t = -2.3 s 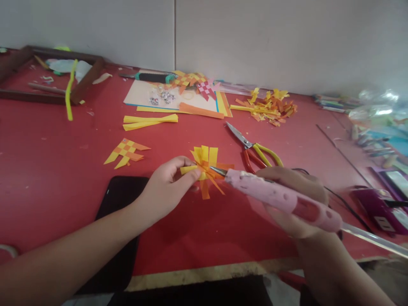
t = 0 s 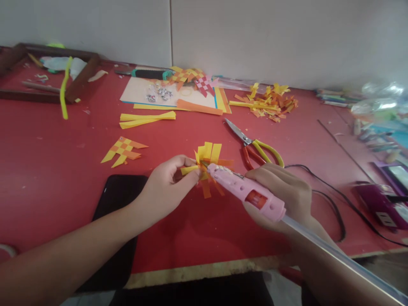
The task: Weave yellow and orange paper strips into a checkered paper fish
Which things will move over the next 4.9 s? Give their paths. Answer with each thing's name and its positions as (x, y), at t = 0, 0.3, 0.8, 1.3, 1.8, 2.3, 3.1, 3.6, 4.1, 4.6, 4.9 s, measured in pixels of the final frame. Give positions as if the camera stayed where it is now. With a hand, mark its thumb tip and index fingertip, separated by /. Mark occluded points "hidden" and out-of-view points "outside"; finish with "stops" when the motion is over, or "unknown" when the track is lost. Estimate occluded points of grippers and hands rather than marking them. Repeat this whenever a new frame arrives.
yellow and orange woven paper piece: (205, 166) (204, 164) (201, 163) (200, 162) (197, 159) (197, 159) (208, 151) (228, 185) (223, 196) (221, 190) (221, 190)
pink hot glue gun: (245, 190) (249, 187) (253, 184) (249, 183) (246, 183) (244, 183) (226, 164) stops
left hand: (201, 168)/(195, 173) (200, 167)/(194, 172) (198, 165)/(193, 169) (198, 163)/(191, 168) (194, 161)/(190, 165) (195, 159)/(191, 164) (199, 164)/(198, 161) (218, 198)/(216, 183) (220, 203)/(223, 197) (224, 197)/(215, 194) (224, 200)/(219, 194)
right hand: (245, 190)/(248, 189) (247, 189)/(251, 187) (250, 188)/(254, 186) (248, 187)/(253, 188) (248, 186)/(252, 187) (247, 187)/(245, 181) (250, 182)/(242, 181) (225, 195)/(220, 196) (227, 199)/(227, 198) (225, 194)/(224, 194) (223, 196)/(224, 201)

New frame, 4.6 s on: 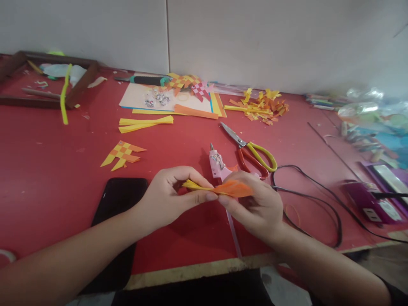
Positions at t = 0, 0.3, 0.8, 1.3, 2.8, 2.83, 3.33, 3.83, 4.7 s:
yellow and orange woven paper piece: (217, 190) (217, 190) (216, 186) (210, 185) (202, 182) (202, 181) (195, 182) (180, 162) (183, 164)
pink hot glue gun: (221, 169) (221, 169) (221, 169) (221, 169) (221, 169) (221, 169) (221, 169) (226, 180) (289, 153)
left hand: (219, 196)/(211, 194) (219, 199)/(215, 194) (216, 189)/(212, 193) (215, 189)/(210, 192) (211, 189)/(212, 173) (211, 189)/(211, 173) (202, 173)/(195, 174) (187, 157)/(181, 155) (190, 161)/(184, 154)
right hand: (220, 194)/(219, 194) (219, 195)/(219, 200) (222, 192)/(222, 195) (220, 190)/(221, 196) (220, 188)/(225, 200) (221, 187)/(225, 199) (232, 176)/(221, 176) (249, 186)/(228, 173) (261, 167)/(256, 164)

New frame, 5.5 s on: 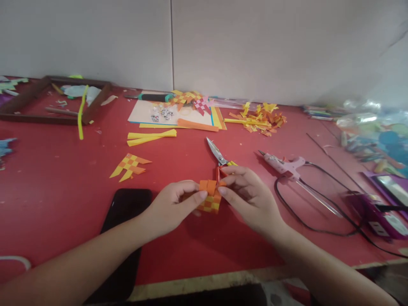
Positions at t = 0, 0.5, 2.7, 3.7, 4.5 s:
yellow and orange woven paper piece: (208, 196) (205, 196) (184, 167) stops
scissors with yellow and red handles: (224, 162) (224, 162) hidden (235, 179) (235, 179)
left hand: (209, 192)/(210, 201) (205, 191)/(205, 186) (187, 171)/(181, 164) (186, 170)/(182, 160) (187, 172)/(184, 162)
right hand: (221, 188)/(220, 175) (218, 194)/(215, 194) unknown

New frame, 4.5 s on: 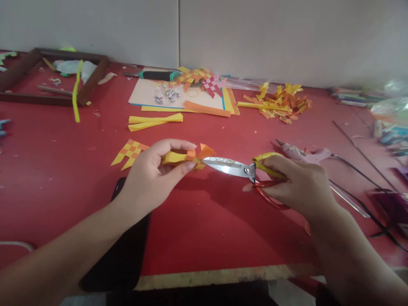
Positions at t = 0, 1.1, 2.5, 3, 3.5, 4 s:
yellow and orange woven paper piece: (191, 159) (192, 160) (193, 163) (193, 165) (190, 161) (206, 189)
left hand: (196, 162)/(193, 150) (197, 163)/(194, 154) (201, 165)/(195, 157) (202, 167)/(196, 157) (196, 160)/(191, 151) (213, 186)/(209, 173)
right hand: (247, 180)/(262, 168) (245, 181)/(260, 171) (246, 180)/(258, 172) (246, 184)/(260, 171) (245, 180)/(262, 172) (255, 181)/(255, 172)

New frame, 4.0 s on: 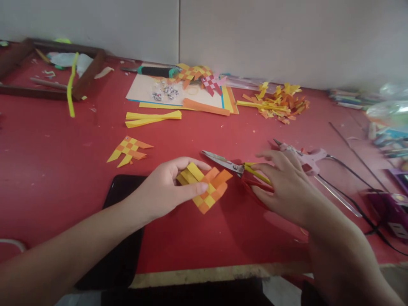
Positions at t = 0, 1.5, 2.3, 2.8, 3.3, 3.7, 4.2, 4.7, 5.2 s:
yellow and orange woven paper piece: (204, 187) (209, 199) (219, 196) (222, 190) (221, 196) (218, 200) (220, 198) (219, 198) (221, 195)
left hand: (211, 184)/(207, 171) (218, 202)/(205, 186) (222, 201)/(219, 171) (220, 195)/(216, 174) (220, 192)/(217, 179) (214, 194)/(209, 185) (216, 195)/(214, 186) (216, 196)/(212, 188) (222, 202)/(217, 181)
right hand: (253, 180)/(253, 172) (250, 167)/(246, 170) (228, 190)/(228, 172) (232, 189)/(227, 178) (228, 187)/(229, 185) (226, 194)/(228, 193) (223, 194)/(224, 194) (223, 196)/(224, 198) (227, 194)/(224, 195)

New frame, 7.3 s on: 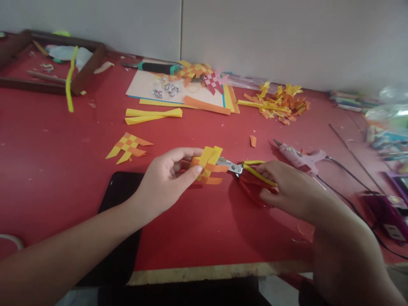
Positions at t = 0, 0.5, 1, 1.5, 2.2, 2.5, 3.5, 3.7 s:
yellow and orange woven paper piece: (207, 167) (193, 151) (191, 153) (191, 153) (192, 154) stops
scissors with yellow and red handles: (238, 169) (255, 174) (241, 170) stops
left hand: (203, 167)/(203, 154) (187, 153)/(185, 144) (189, 157)/(189, 138) (189, 155)/(182, 134) (189, 155)/(182, 137) (190, 155)/(180, 142) (190, 156)/(190, 143) (191, 156)/(190, 145)
right hand: (263, 187)/(256, 175) (248, 189)/(262, 169) (238, 185)/(253, 168) (243, 179)/(254, 164) (250, 177)/(256, 167) (250, 177)/(256, 168) (240, 186)/(256, 172) (239, 187)/(258, 172)

